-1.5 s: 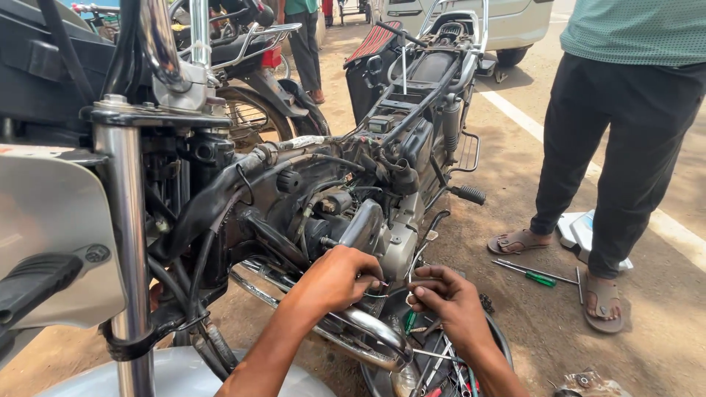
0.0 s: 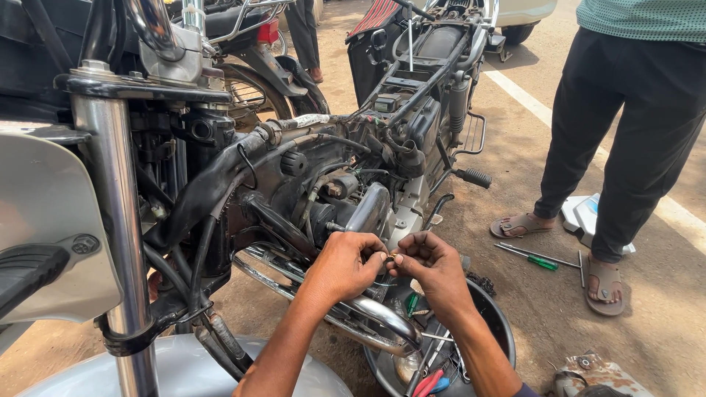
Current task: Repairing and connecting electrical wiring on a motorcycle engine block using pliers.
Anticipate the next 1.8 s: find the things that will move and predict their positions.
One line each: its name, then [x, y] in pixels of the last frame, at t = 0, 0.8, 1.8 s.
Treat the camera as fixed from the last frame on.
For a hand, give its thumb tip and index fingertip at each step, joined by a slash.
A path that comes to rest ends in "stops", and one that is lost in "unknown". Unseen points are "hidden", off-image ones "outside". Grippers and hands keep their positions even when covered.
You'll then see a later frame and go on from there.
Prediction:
right hand: [399, 256]/[399, 247] [395, 257]/[402, 242] [495, 345]/[497, 339]

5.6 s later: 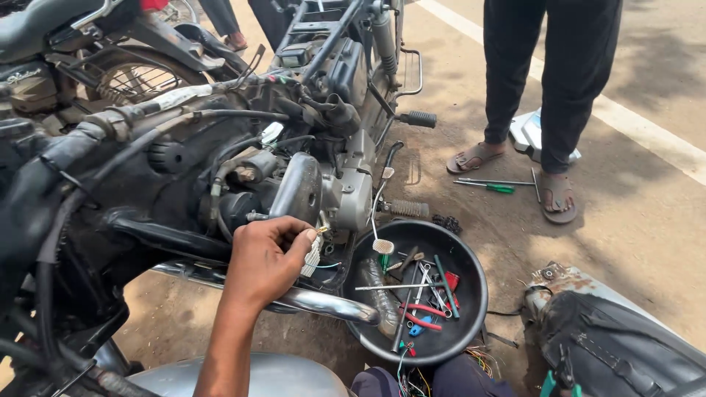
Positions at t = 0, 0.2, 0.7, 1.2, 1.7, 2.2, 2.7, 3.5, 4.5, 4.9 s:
thin wire with brass terminal: [322, 229] [327, 236] [324, 238] [326, 235] [327, 232] [327, 232] [328, 235] [331, 237] stops
green-handled wire cutters: hidden [569, 309] [394, 273] [366, 269] [358, 267] [356, 266] [356, 268] stops
left hand: [310, 231]/[310, 229] [318, 238]/[318, 237] [315, 241]/[313, 243] [316, 236]/[317, 237] [317, 235]/[319, 239] [317, 235]/[321, 241] [318, 238]/[321, 243] [320, 240]/[324, 242] [327, 242]/[328, 240] [326, 243]/[328, 241]

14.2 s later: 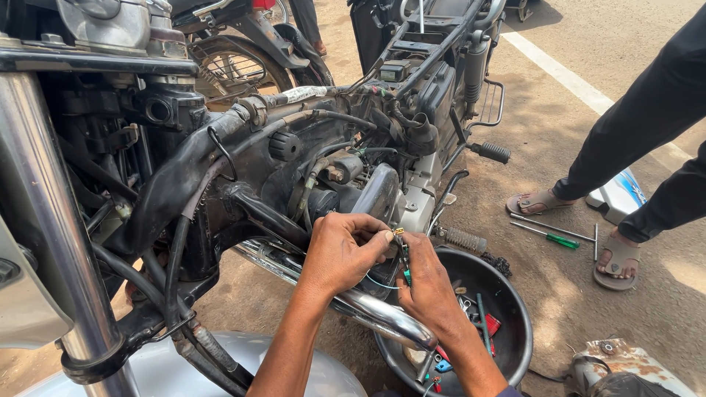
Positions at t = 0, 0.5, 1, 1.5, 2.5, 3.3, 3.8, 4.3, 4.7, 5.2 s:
thin wire with brass terminal: [398, 232] [400, 227] [398, 238] [375, 264] [399, 223] [390, 218] [391, 215] [392, 213] [395, 215] [398, 215]
green-handled wire cutters: [405, 268] [464, 306] hidden hidden hidden hidden hidden hidden hidden hidden
red-handled pliers: hidden hidden [498, 313] [471, 301] [404, 283] [366, 272] [362, 279] [427, 289] [460, 291] [476, 289]
left hand: [388, 232]/[389, 230] [391, 230]/[391, 230] [389, 238]/[384, 237] [363, 258]/[358, 253] [389, 225]/[389, 225] [388, 224]/[386, 220] [386, 226]/[382, 225] [384, 216]/[383, 215] [385, 219]/[385, 218] [387, 222]/[387, 218]
right hand: [401, 275]/[398, 233] [458, 312]/[466, 278] outside [458, 362]/[459, 354] [445, 321]/[432, 289] [419, 302]/[410, 271] [417, 303]/[407, 264] [465, 287]/[452, 287] [488, 277]/[489, 273] [479, 292]/[488, 304]

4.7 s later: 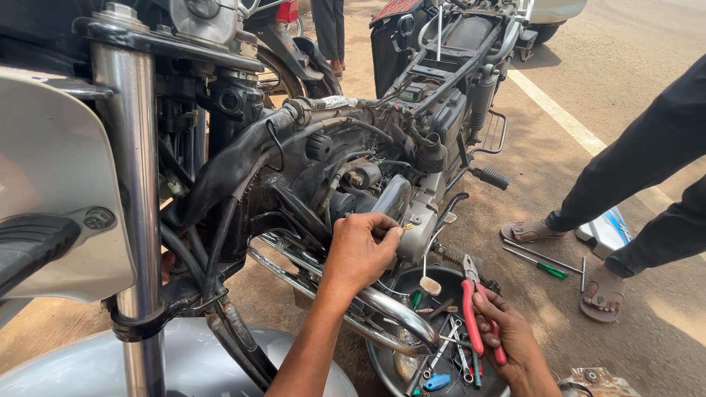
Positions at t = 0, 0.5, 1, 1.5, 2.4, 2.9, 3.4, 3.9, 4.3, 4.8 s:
red-handled pliers: [475, 296] [491, 294] [468, 274] [407, 268] [404, 273] [402, 272] [404, 272] [404, 274] [406, 270] [398, 271]
right hand: [485, 296]/[486, 293] [475, 310]/[482, 323] [457, 310]/[457, 273] [419, 306]/[409, 264] [427, 304]/[412, 270] [429, 306]/[416, 285] [430, 306]/[414, 280] [426, 313]/[412, 277] [433, 309]/[416, 281] [429, 312]/[413, 272]

